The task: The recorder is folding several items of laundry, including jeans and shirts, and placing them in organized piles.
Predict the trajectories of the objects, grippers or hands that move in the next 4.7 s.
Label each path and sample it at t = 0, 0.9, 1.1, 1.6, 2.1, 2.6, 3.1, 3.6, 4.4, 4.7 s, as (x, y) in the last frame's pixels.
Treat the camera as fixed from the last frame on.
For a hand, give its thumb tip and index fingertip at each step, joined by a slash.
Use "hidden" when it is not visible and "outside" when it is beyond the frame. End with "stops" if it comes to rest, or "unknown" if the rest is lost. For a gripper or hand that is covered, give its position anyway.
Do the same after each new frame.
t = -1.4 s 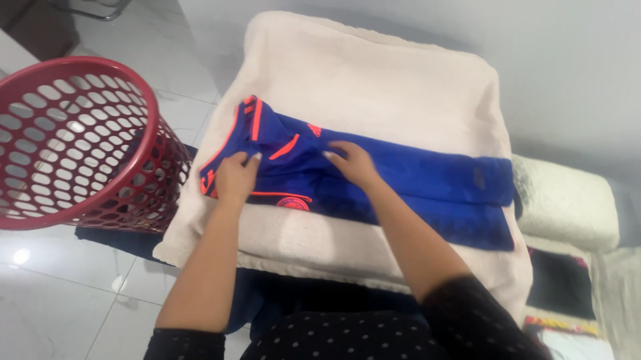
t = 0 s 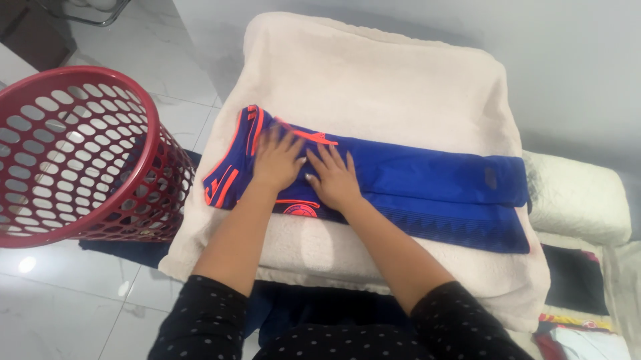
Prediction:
blue jersey with orange trim: (366, 182) (373, 179) (373, 176) (370, 186) (366, 180) (365, 186) (364, 169) (318, 168) (311, 166) (311, 165)
left hand: (301, 160)/(298, 135) (259, 154)/(260, 154) (263, 152)/(263, 144) (302, 156)/(279, 127) (435, 217)/(440, 182) (523, 231)/(528, 215) (541, 188)/(517, 162) (350, 155)/(362, 154) (419, 228)/(410, 186) (406, 216)/(409, 184)
right hand: (308, 178)/(309, 151) (511, 194)/(505, 186) (507, 199)/(505, 185) (467, 183)/(490, 166) (489, 234)/(517, 222) (520, 235)/(501, 217) (542, 202)/(513, 168) (366, 167)/(376, 145) (417, 195)/(415, 194) (424, 189)/(417, 190)

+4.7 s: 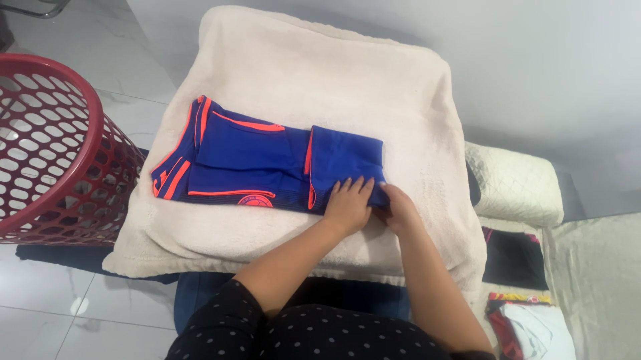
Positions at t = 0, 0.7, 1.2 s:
blue jersey with orange trim: (275, 163) (294, 166) (264, 173)
left hand: (369, 209)/(371, 179) (375, 197)/(384, 174) (228, 180)/(225, 169)
right hand: (385, 183)/(379, 185) (393, 138)/(390, 140) (249, 128)/(259, 133)

